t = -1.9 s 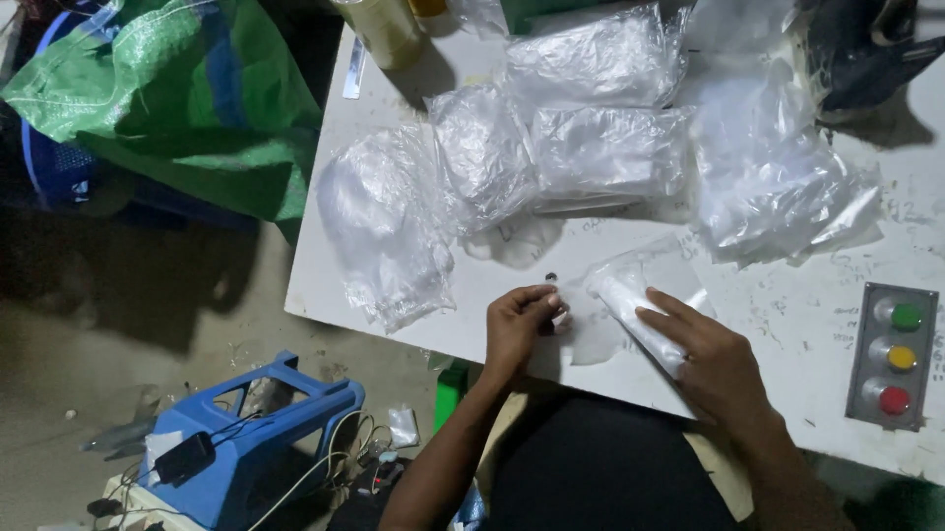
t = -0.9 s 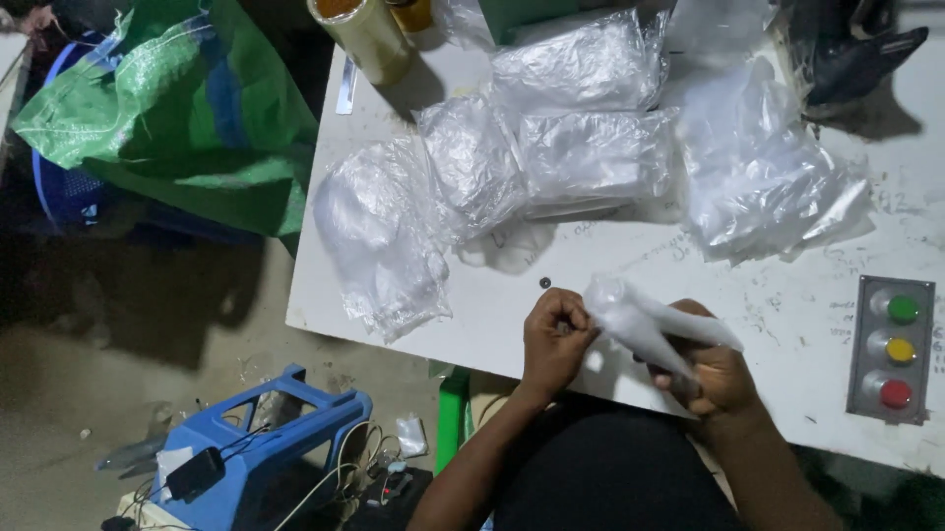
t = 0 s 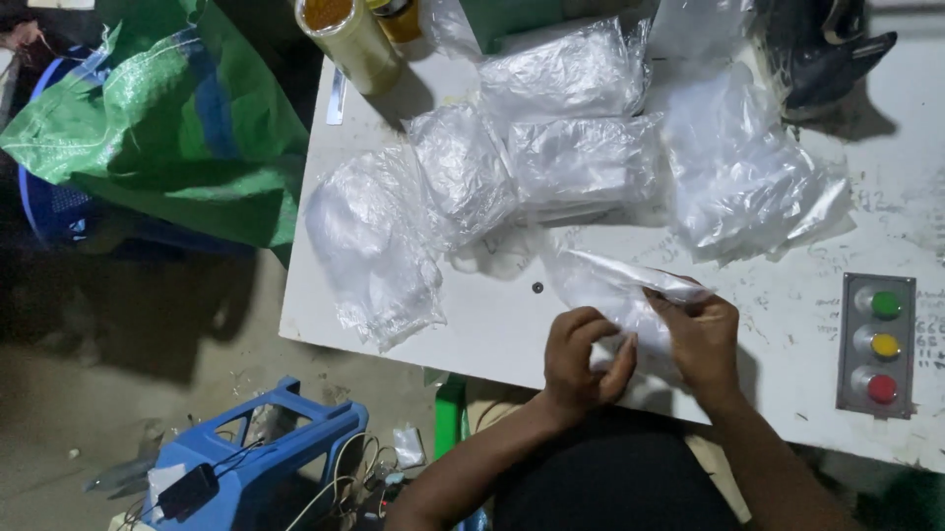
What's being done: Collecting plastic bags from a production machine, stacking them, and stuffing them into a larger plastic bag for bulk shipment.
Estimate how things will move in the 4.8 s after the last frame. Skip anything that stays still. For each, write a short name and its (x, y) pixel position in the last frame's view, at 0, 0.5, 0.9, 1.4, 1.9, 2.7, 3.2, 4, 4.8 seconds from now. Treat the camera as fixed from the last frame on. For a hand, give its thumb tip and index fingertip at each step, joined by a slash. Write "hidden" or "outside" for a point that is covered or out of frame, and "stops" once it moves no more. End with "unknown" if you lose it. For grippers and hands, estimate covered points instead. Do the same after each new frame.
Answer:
stack of clear plastic bags: (628, 292) (598, 286) (616, 272) (564, 287) (510, 291) stops
single clear plastic bag: (620, 299) (587, 272) (608, 266) (555, 284) hidden hidden hidden hidden hidden
stack of clear plastic bags: (743, 170) (743, 170) (743, 170) (743, 170) (755, 175) (692, 276) (631, 300) (686, 317) (683, 302)
left hand: (632, 339)/(617, 328) (619, 303)/(615, 300) (639, 335)/(642, 329) (614, 361)/(615, 316) (536, 302)/(523, 267) (671, 283)/(654, 254) (642, 336)/(629, 326) (690, 336)/(658, 312) (644, 329)/(648, 314)
right hand: (647, 305)/(651, 293) (611, 321)/(618, 308) (635, 312)/(662, 303) (613, 298)/(604, 319) (682, 250)/(693, 200) (695, 272)/(703, 266) (699, 161)/(750, 100) (687, 319)/(687, 313) (733, 371)/(692, 334)

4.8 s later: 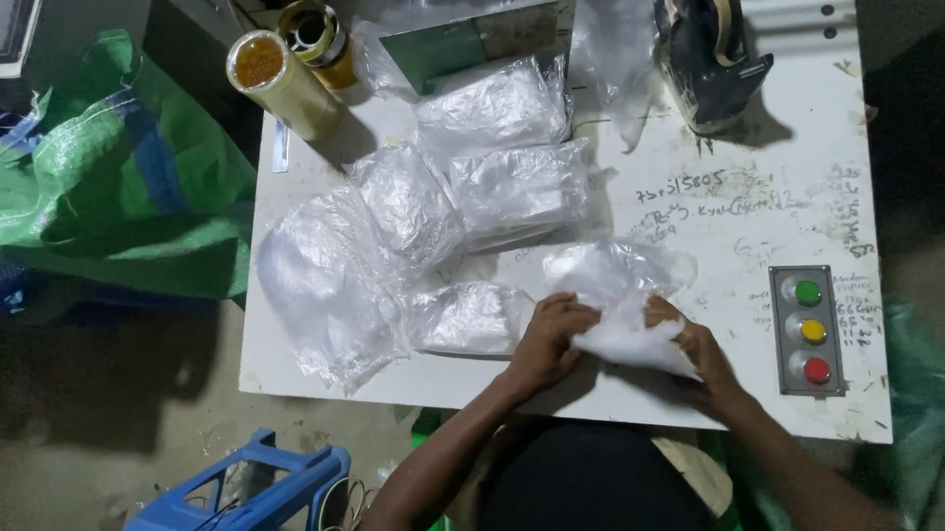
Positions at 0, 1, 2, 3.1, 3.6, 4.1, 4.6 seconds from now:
stack of clear plastic bags: (628, 310) (599, 326) (749, 293) (705, 327) (615, 341) (668, 321) (621, 297)
single clear plastic bag: hidden hidden (573, 299) (649, 300) (632, 278) (656, 298) (611, 289)
left hand: (594, 340)/(596, 325) (586, 323)/(581, 317) (560, 302)/(562, 317) (589, 289)/(586, 295) (586, 309)/(586, 313) (605, 318)/(634, 287) (669, 343)/(661, 341)
right hand: (677, 371)/(639, 340) (609, 338)/(613, 307) (757, 307)/(780, 296) (713, 342)/(721, 312) (631, 358)/(627, 326) (682, 333)/(660, 300) (672, 335)/(658, 334)

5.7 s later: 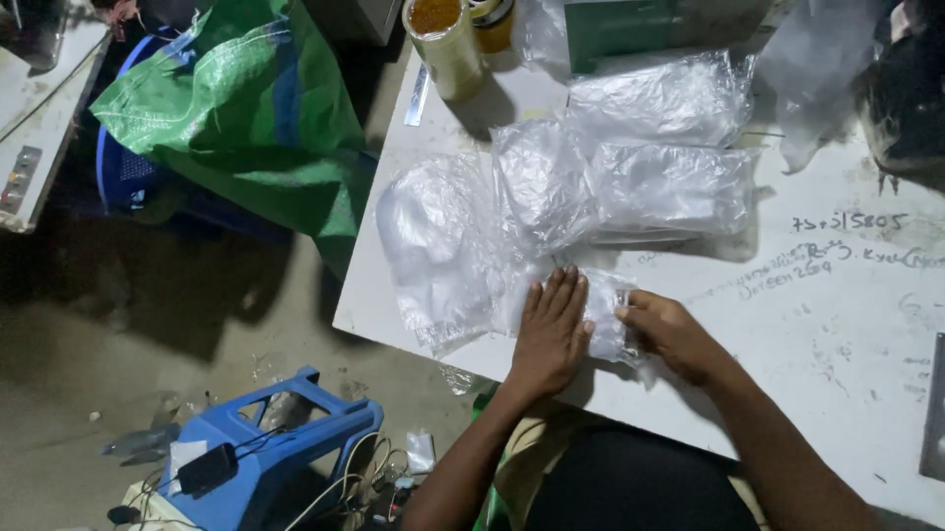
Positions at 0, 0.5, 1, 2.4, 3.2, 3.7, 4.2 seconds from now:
stack of clear plastic bags: hidden (587, 331) (628, 323) hidden hidden hidden hidden
stack of clear plastic bags: (598, 313) (602, 331) (629, 317) hidden hidden hidden hidden
left hand: (593, 320)/(587, 278) (570, 324)/(568, 277) (634, 318)/(613, 299) (685, 339)/(668, 354) (705, 331)/(687, 370) (757, 353)/(723, 386) (814, 385)/(776, 400)
right hand: (618, 313)/(605, 305) (567, 322)/(585, 319) (661, 352)/(657, 323) (708, 347)/(696, 336) (816, 268)/(821, 280) (799, 278)/(800, 277) (797, 282)/(801, 288)

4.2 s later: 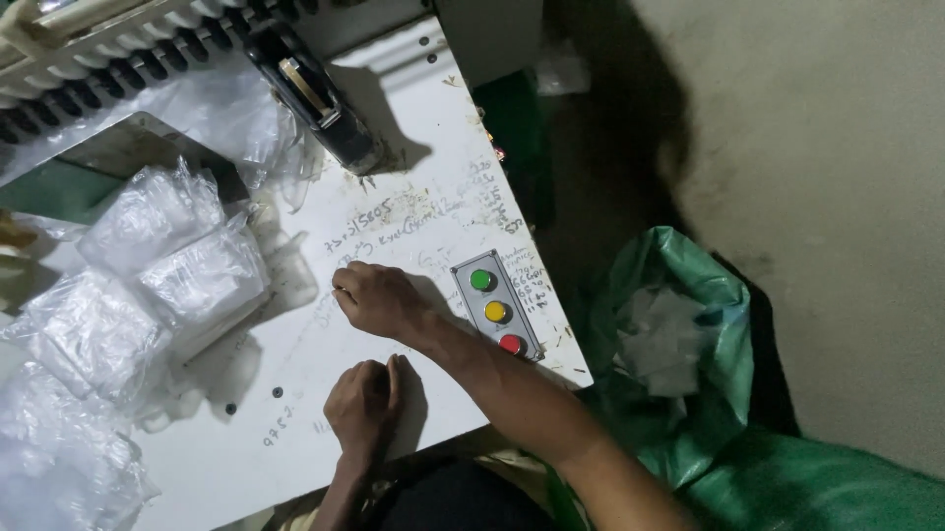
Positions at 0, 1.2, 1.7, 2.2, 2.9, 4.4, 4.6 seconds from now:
stack of clear plastic bags: hidden outside (77, 162) outside (266, 429) (284, 383) (261, 420)
stack of clear plastic bags: hidden (244, 80) (266, 99) (288, 187) (359, 231) stops
left hand: (396, 362)/(378, 393) outside (59, 165)/(97, 186) outside (180, 407)/(261, 372) (275, 430)/(279, 411) (255, 425)/(263, 417)
right hand: (340, 292)/(349, 293) (311, 140)/(349, 141) (296, 131)/(296, 119) (293, 203)/(281, 200) (295, 367)/(290, 386) (293, 410)/(299, 372) (285, 438)/(292, 404)

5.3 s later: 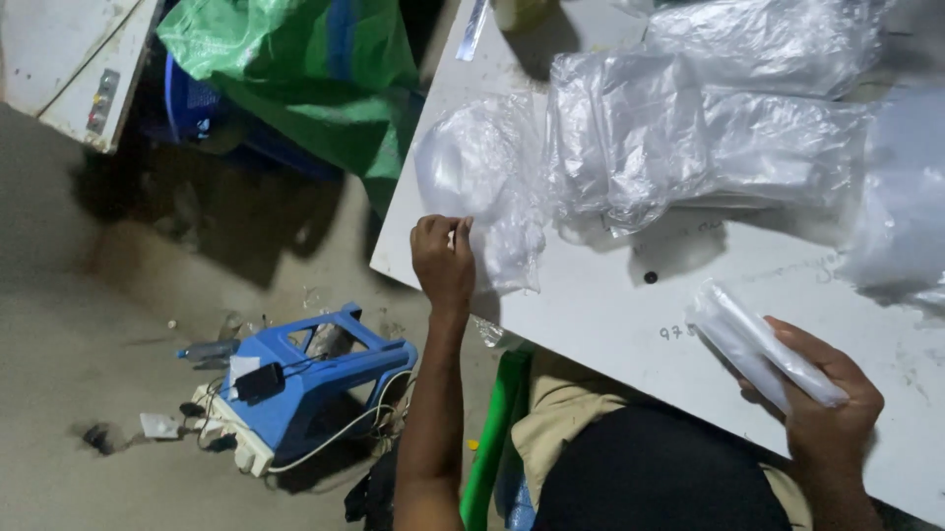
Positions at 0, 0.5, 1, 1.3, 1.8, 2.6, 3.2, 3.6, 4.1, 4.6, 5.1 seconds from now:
stack of clear plastic bags: (760, 347) outside (809, 379) outside outside (809, 374) (797, 320) (774, 310) (647, 292) stops
single clear plastic bag: (480, 199) (738, 354) (763, 335) (793, 296) (790, 310) (794, 317) (771, 305) (759, 298) hidden hidden hidden
stack of clear plastic bags: (904, 192) (904, 192) (904, 192) (904, 192) (904, 192) (904, 192) (904, 192) (904, 192) (904, 192) (927, 218) (826, 308)
left hand: (466, 221)/(461, 227) (720, 301)/(712, 318) (693, 288)/(694, 291) (746, 298)/(737, 290) (770, 337)/(755, 337) (747, 332)/(779, 298) (806, 380)/(817, 382) (762, 418)/(787, 414) (660, 313)/(673, 283) (757, 288)/(753, 297) (823, 309)/(800, 283)
right hand: (763, 365)/(770, 340) outside (820, 428)/(807, 370) outside (915, 475)/outside (793, 400)/(796, 366) (802, 345)/(810, 330) (795, 339)/(789, 363) outside (927, 227)/outside (889, 334)/(917, 284)

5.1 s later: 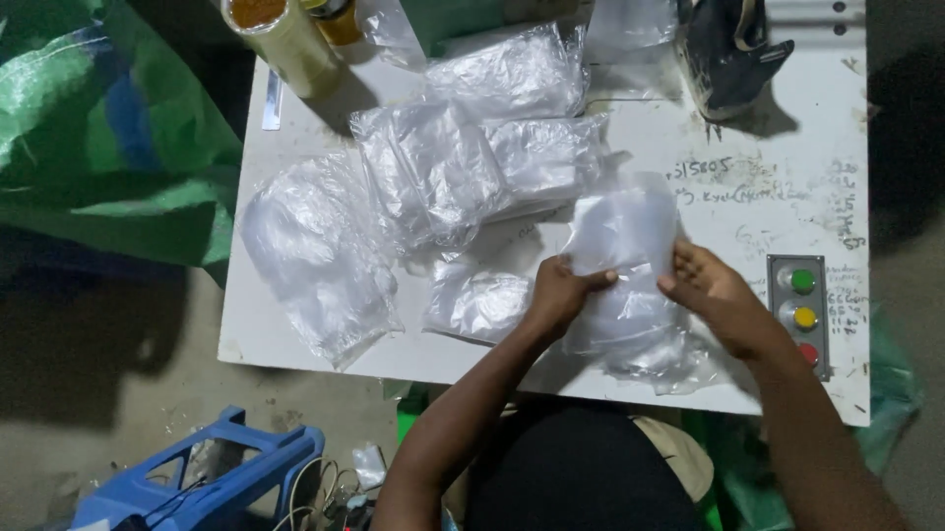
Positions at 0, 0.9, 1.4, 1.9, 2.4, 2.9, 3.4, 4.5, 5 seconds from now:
stack of clear plastic bags: (628, 273) (669, 295) (652, 292) (620, 279) (642, 286) (629, 318) (700, 324) (636, 328) (715, 322)
single clear plastic bag: hidden hidden hidden hidden (309, 256) (388, 267) (637, 307) (655, 288) (637, 272)
left hand: (620, 275)/(604, 259) (640, 291)/(647, 292) (620, 283)/(612, 253) (632, 281)/(613, 280) (365, 285)/(352, 287) (426, 295)/(435, 299) (603, 263)/(638, 293) (631, 305)/(616, 304) (601, 284)/(613, 280)
right hand: (659, 281)/(672, 238) (668, 333)/(662, 300) (625, 344)/(638, 296) (634, 311)/(653, 276) (648, 293)/(662, 278) (645, 325)/(650, 299) (729, 361)/(725, 321) (670, 343)/(664, 308) (728, 322)/(723, 294)

